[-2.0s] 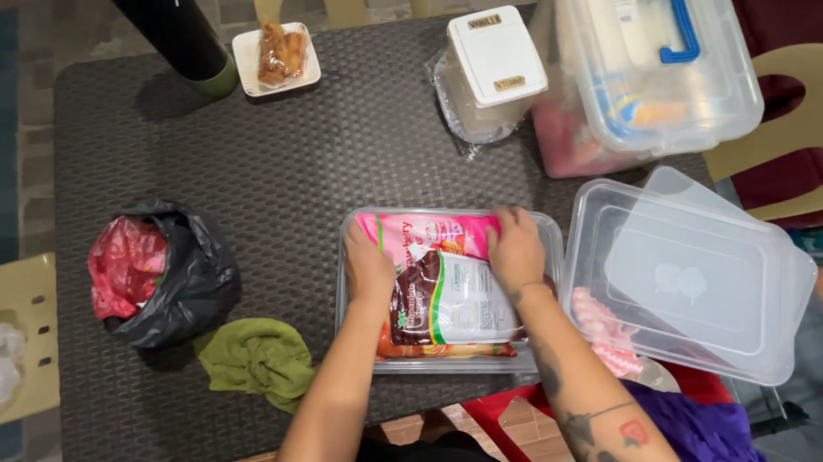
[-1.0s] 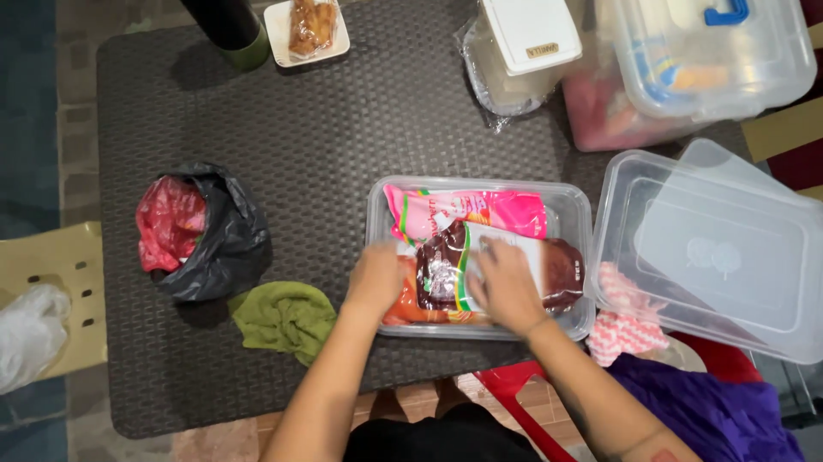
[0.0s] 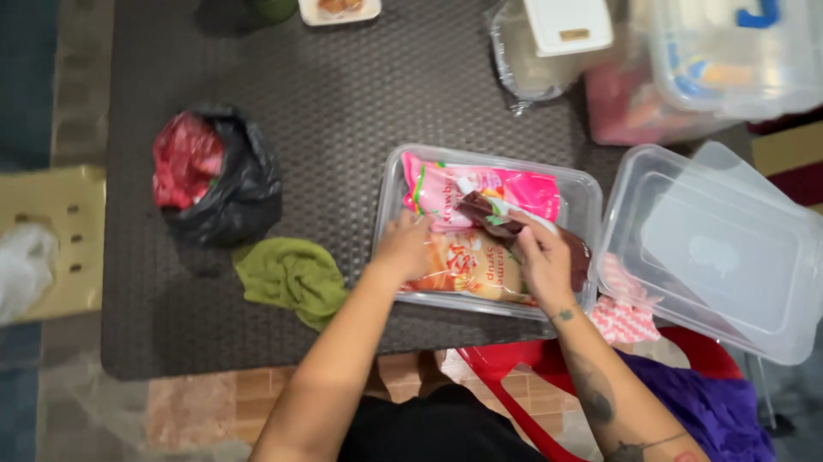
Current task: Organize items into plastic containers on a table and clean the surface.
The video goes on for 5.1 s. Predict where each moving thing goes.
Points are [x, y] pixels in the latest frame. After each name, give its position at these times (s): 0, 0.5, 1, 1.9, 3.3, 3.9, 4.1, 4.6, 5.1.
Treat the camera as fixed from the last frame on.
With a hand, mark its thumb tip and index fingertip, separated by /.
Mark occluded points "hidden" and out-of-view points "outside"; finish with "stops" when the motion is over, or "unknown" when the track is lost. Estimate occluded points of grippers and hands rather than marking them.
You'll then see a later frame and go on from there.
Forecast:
brown and white chocolate syrup pouch: [521, 234] [509, 229] [509, 253] [509, 258] [506, 251] [500, 255] [501, 253] [501, 254] [508, 253]
orange caramel syrup pouch: [469, 266] [463, 268] [448, 278] [421, 278] [455, 290] stops
left hand: [432, 259]/[434, 228] [478, 267]/[474, 231] [427, 238]/[425, 223] [405, 229]/[408, 219] [439, 233]/[433, 197] [426, 234]/[409, 238] [427, 234]/[425, 223] [426, 226]/[430, 209] [449, 236]/[438, 201]
right hand: [519, 232]/[509, 220] [533, 227]/[522, 217] [483, 260]/[476, 247] [424, 277]/[426, 235] [485, 244]/[496, 215] [477, 229]/[492, 208] [483, 225]/[494, 214] [487, 219]/[498, 208] [439, 233]/[445, 195]

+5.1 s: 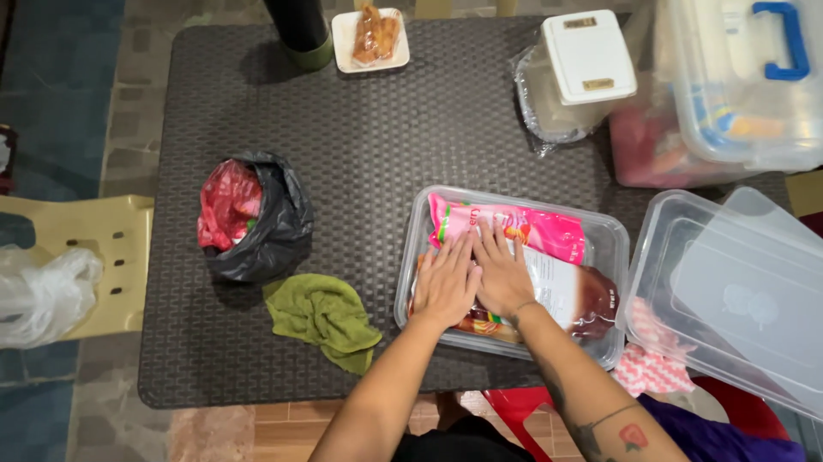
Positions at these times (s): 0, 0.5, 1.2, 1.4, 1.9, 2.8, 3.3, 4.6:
clear plastic lid: [736, 302] [758, 304] [722, 279] [623, 260] [518, 268] [510, 275] [525, 261] [520, 283]
left hand: [478, 271]/[467, 235] [520, 248]/[512, 208] [541, 248]/[539, 237] [475, 196]/[486, 202] [420, 238]/[406, 212] [421, 223]/[411, 200] [539, 184]/[521, 155] [425, 219]/[413, 194]
right hand: [467, 266]/[473, 229] [606, 268]/[630, 250] [623, 286]/[641, 279] [525, 278]/[530, 269] [578, 253]/[605, 237] [610, 267]/[647, 262] [648, 186]/[652, 181] [617, 213]/[621, 226]

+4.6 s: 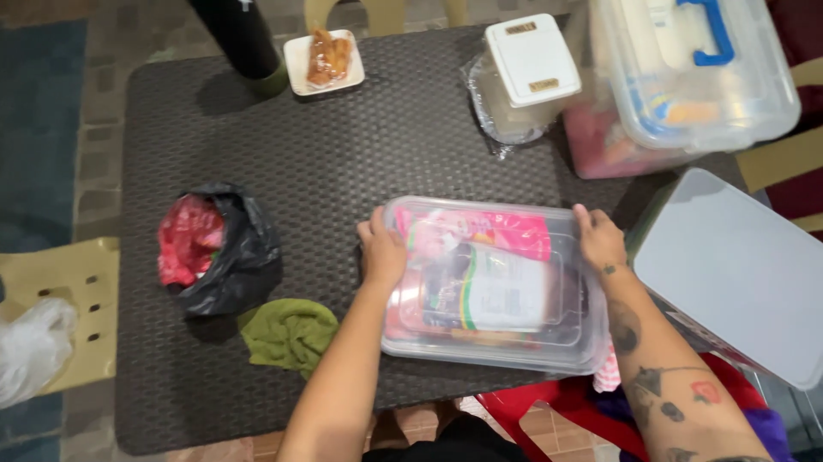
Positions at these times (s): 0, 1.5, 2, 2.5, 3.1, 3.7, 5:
left hand: [393, 232]/[379, 208] [411, 192]/[408, 191] [413, 193]/[409, 193] [415, 194]/[409, 193] [416, 196]/[414, 195] [419, 196]/[414, 195] [451, 242]/[456, 197]
right hand: [577, 205]/[585, 218] [577, 194]/[576, 206] [534, 202]/[544, 204] [522, 207]/[538, 204] [525, 205]/[540, 210] [568, 201]/[576, 221] [585, 300]/[587, 327]

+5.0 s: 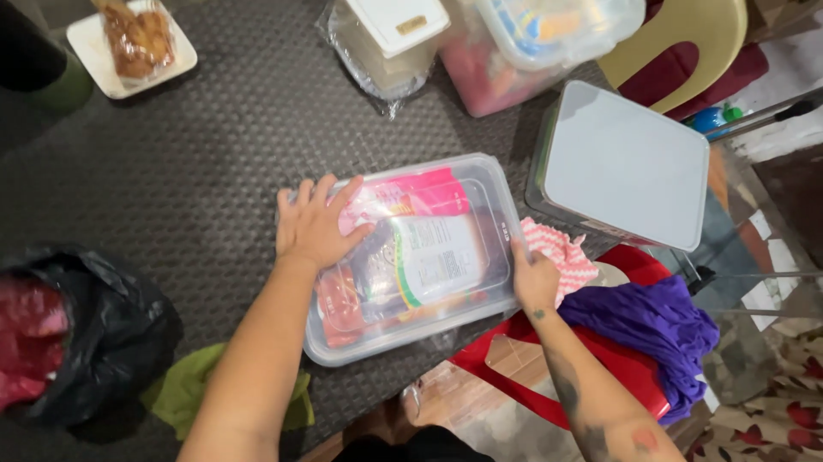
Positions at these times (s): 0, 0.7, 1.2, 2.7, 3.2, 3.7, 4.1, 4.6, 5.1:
shallow clear plastic container: [414, 262] [410, 260] [406, 258] [388, 245] stops
clear plastic lid: [414, 257] [411, 256] [407, 254] [388, 241] stops
left hand: [371, 229]/[359, 177] [368, 230]/[355, 181] [364, 233]/[349, 182] [343, 245]/[301, 205] [344, 246]/[301, 205] [278, 243]/[260, 246] [274, 243]/[262, 251] [275, 244]/[265, 254] [358, 351]/[352, 348]
right hand: [515, 239]/[523, 263] [506, 275]/[516, 289] [500, 284]/[504, 299] [418, 319]/[401, 340] [405, 322]/[401, 337] [407, 315]/[405, 331] [416, 311]/[418, 332] [422, 301]/[416, 323] [416, 300]/[411, 318]

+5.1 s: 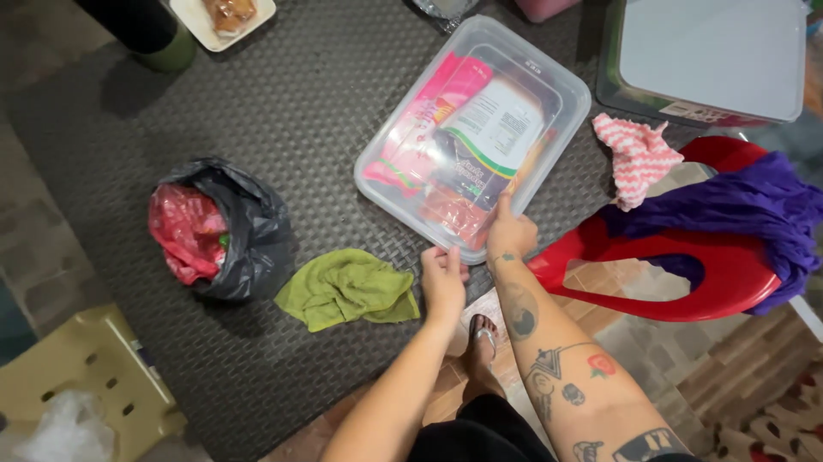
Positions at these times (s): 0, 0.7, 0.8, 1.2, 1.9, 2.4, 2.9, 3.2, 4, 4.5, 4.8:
shallow clear plastic container: [472, 144] [480, 138] [480, 139] [479, 131] [476, 142] [472, 143] [475, 150] [469, 153] stops
clear plastic lid: [472, 139] [479, 133] [480, 133] [478, 126] [476, 136] [471, 138] [474, 144] [469, 147] stops
left hand: [453, 246]/[445, 249] [470, 236]/[460, 237] [471, 238]/[465, 238] [468, 239]/[453, 241] [459, 235]/[448, 235] [426, 220]/[420, 222] [373, 192]/[373, 194] [353, 175]/[353, 177] [362, 149]/[357, 146] [363, 132]/[357, 149] [442, 63]/[432, 70]
right hand: [503, 190]/[497, 214] [492, 236]/[482, 241] [489, 235]/[481, 241] [486, 234]/[485, 235] [510, 210]/[501, 216] [512, 201]/[503, 205] [533, 185]/[523, 188] [525, 186]/[517, 189] [589, 105]/[601, 102] [559, 58]/[551, 81] [561, 56]/[552, 79]

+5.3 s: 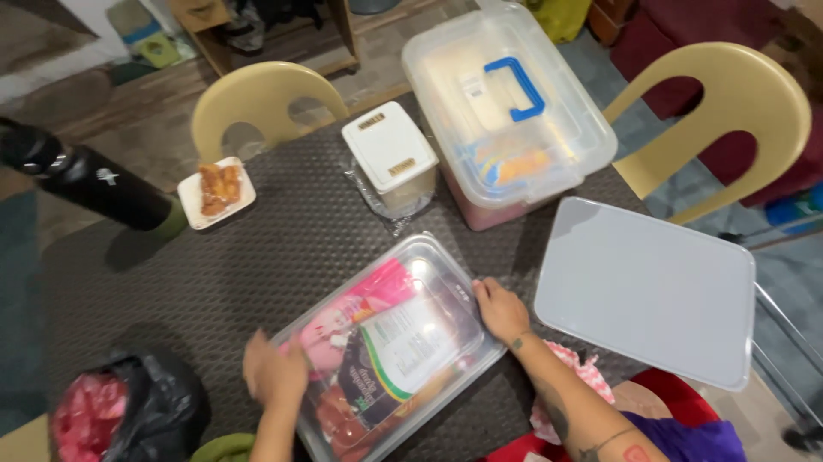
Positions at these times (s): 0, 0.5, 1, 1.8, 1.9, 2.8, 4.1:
shallow clear plastic container: [390, 352] [391, 360] [532, 370] [678, 311] [667, 314] [612, 259] [612, 259]
clear plastic lid: [390, 346] [390, 355] [533, 364] [679, 306] [668, 308] [614, 254] [614, 254]
large clear storage box with blue handle: [507, 113] [507, 113] [507, 113] [507, 113] [507, 113] [506, 112] [553, 55]
left hand: [297, 336]/[261, 331] [285, 377]/[291, 381] [386, 309]/[385, 312] [547, 226]/[546, 232] [534, 232]/[530, 234] [442, 97]/[441, 116] [426, 24]/[433, 58]
right hand: [476, 282]/[481, 292] [475, 284]/[469, 296] [685, 346]/[657, 347] [812, 360]/[780, 364] [817, 350]/[810, 362] [564, 91]/[572, 105] [619, 8]/[603, 41]

